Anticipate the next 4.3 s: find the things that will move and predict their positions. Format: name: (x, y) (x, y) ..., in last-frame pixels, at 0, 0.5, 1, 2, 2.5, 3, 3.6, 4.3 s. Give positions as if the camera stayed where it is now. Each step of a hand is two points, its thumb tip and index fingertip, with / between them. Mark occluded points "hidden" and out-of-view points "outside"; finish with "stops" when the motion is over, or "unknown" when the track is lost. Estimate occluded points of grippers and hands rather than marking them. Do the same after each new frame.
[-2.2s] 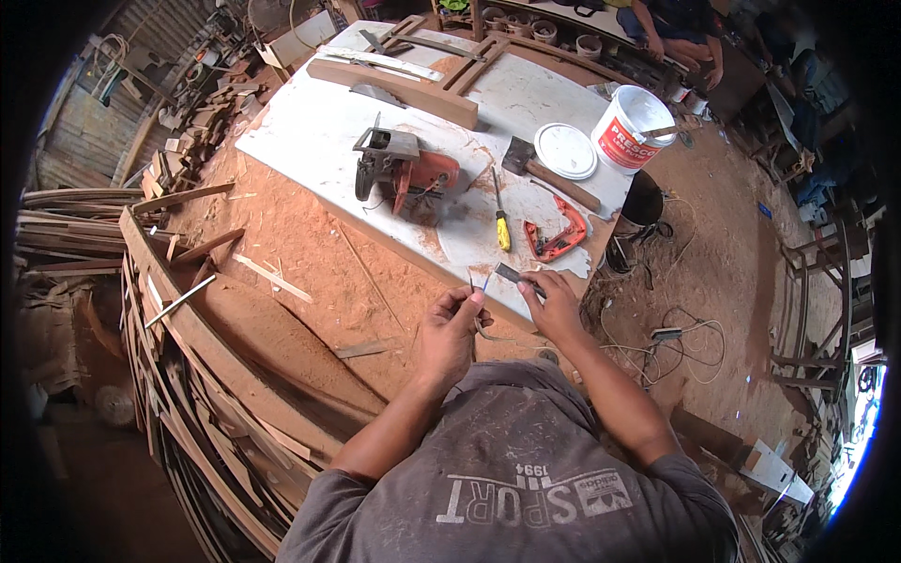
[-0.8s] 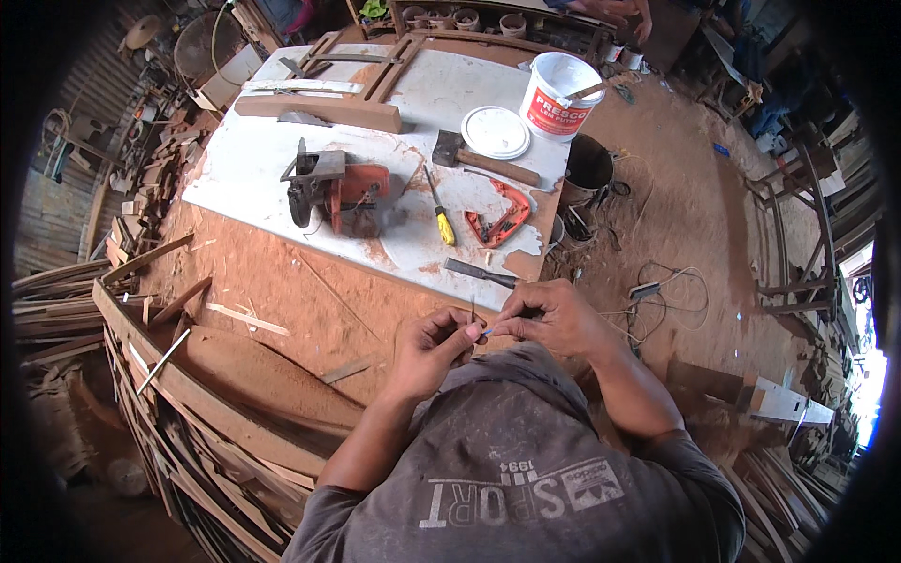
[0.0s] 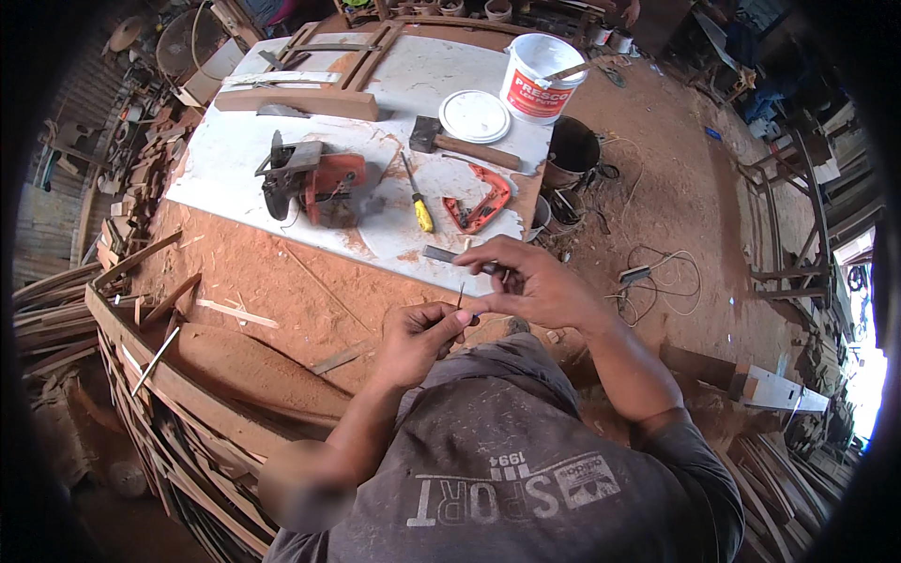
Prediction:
white power cord with stripped wire ends: (462, 312) (494, 343) (474, 320) (376, 227) (388, 206) (378, 207) (375, 203) (369, 204)
left hand: (465, 312)/(468, 329) (488, 339)/(482, 356) (463, 286)/(476, 287) (372, 231)/(374, 226) (346, 216)/(350, 216) (362, 211)/(366, 208) (361, 205)/(364, 202) (349, 206)/(350, 205)
right hand: (477, 294)/(472, 270) (501, 329)/(513, 320) (487, 335)/(470, 324) (384, 228)/(385, 221) (382, 204)/(385, 205) (377, 208)/(378, 209) (372, 203)/(374, 201) (364, 201)/(367, 201)

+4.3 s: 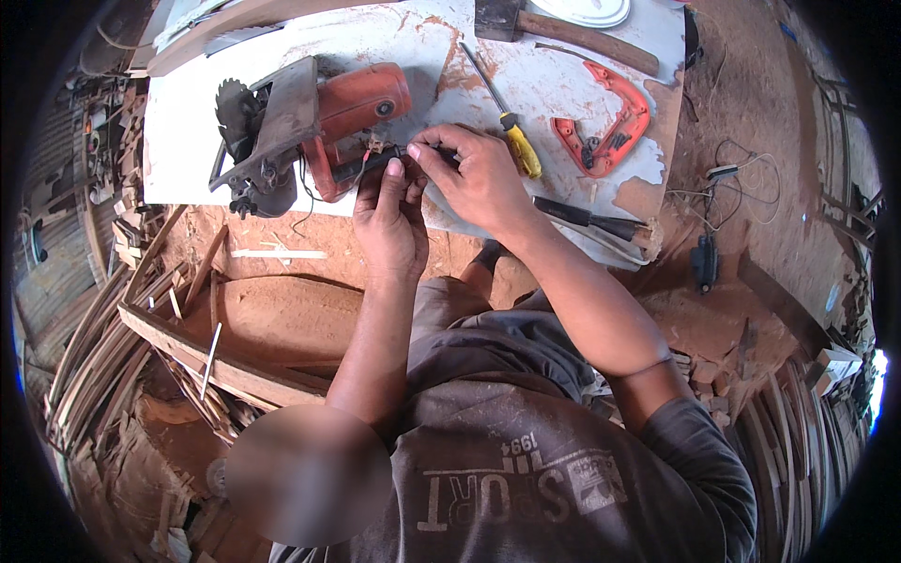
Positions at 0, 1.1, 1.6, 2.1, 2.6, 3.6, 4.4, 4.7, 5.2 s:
white power cord with stripped wire ends: (429, 153) (428, 149) (425, 153) (445, 166) (444, 165) (430, 144) (324, 181) (291, 202) (300, 240)
left hand: (393, 163)/(393, 158) (389, 163)/(393, 154) (398, 162)/(403, 155) (405, 155)/(406, 152) (393, 161)/(402, 155) (401, 178)/(409, 177) (304, 190)/(317, 185) (263, 230)/(271, 221) (330, 291)/(312, 293)
right hand: (419, 152)/(422, 147) (417, 151)/(416, 148) (420, 159)/(418, 139) (446, 180)/(445, 152) (476, 172)/(476, 160) (428, 148)/(426, 132) (392, 179)/(367, 144) (401, 162)/(381, 144) (392, 201)/(354, 164)

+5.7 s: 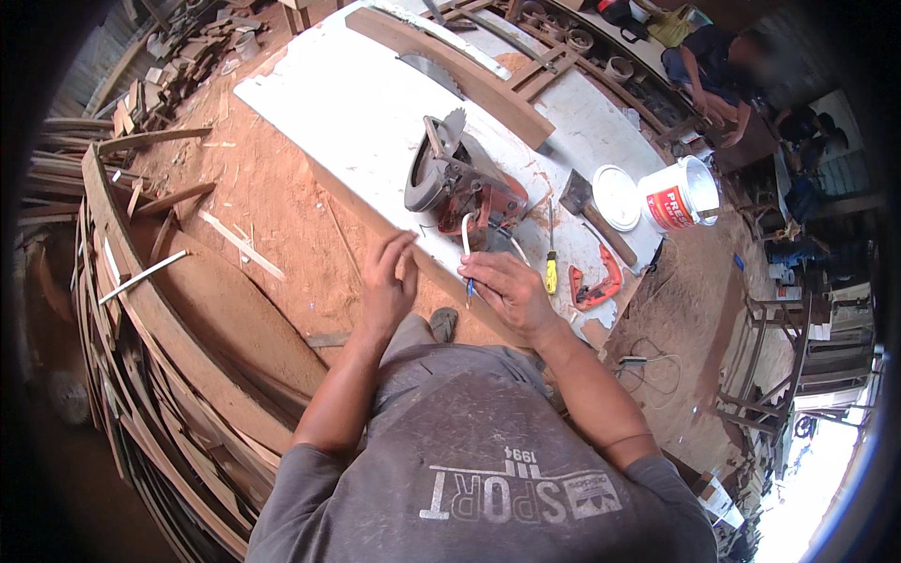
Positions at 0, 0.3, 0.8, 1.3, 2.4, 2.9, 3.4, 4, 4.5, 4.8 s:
white power cord with stripped wire ends: (466, 239) (463, 242) (476, 253) (492, 233) (496, 223) (503, 226) (519, 238) (520, 238) (515, 236) (500, 226)
left hand: (419, 257)/(421, 241) (421, 237)/(424, 226) (453, 215)/(458, 211) (490, 209)/(489, 202) (488, 198)/(487, 193) (499, 213)/(504, 206) (502, 207)/(501, 209) (493, 201)/(497, 203) (487, 194)/(493, 200) (482, 193)/(488, 201)
right hand: (477, 285)/(468, 268) (472, 299)/(465, 284) (481, 287)/(480, 272) (502, 232)/(497, 226) (516, 210)/(508, 200) (515, 214)/(512, 205) (526, 207)/(519, 200) (517, 206)/(515, 191) (510, 205)/(507, 189) (499, 202)/(501, 187)

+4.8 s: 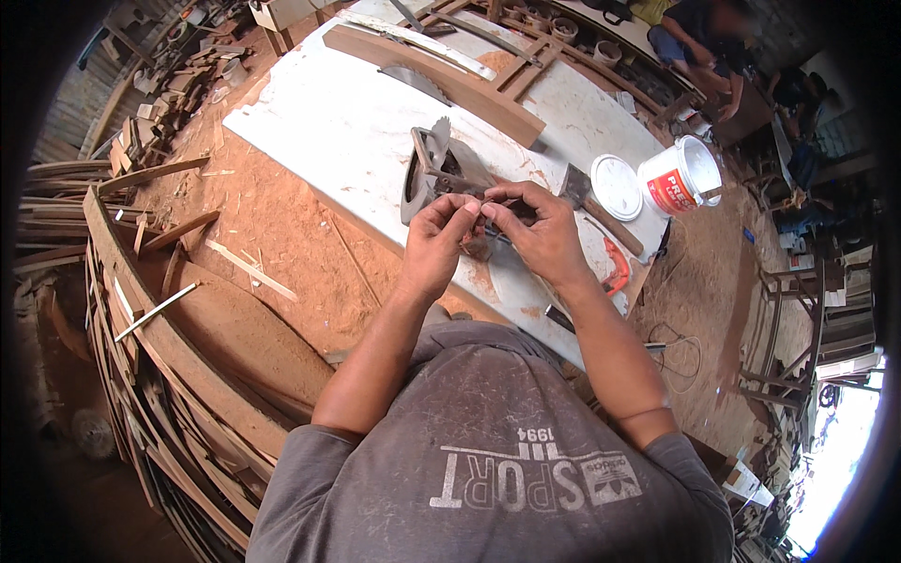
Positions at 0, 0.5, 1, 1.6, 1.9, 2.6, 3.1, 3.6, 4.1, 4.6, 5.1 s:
white power cord with stripped wire ends: (496, 235) (491, 235) (487, 230) (488, 232) (488, 229) (486, 223) (491, 227) (489, 230) (490, 229) (492, 233) (513, 252)
right hand: (491, 211)/(492, 195) (496, 207)/(501, 193) (496, 213)/(499, 193) (496, 212)/(501, 197) (497, 211)/(504, 199) (492, 204)/(489, 201) (496, 211)/(495, 197) (495, 207)/(488, 203) (498, 205)/(490, 204) (498, 215)/(495, 209) (500, 216)/(491, 220)

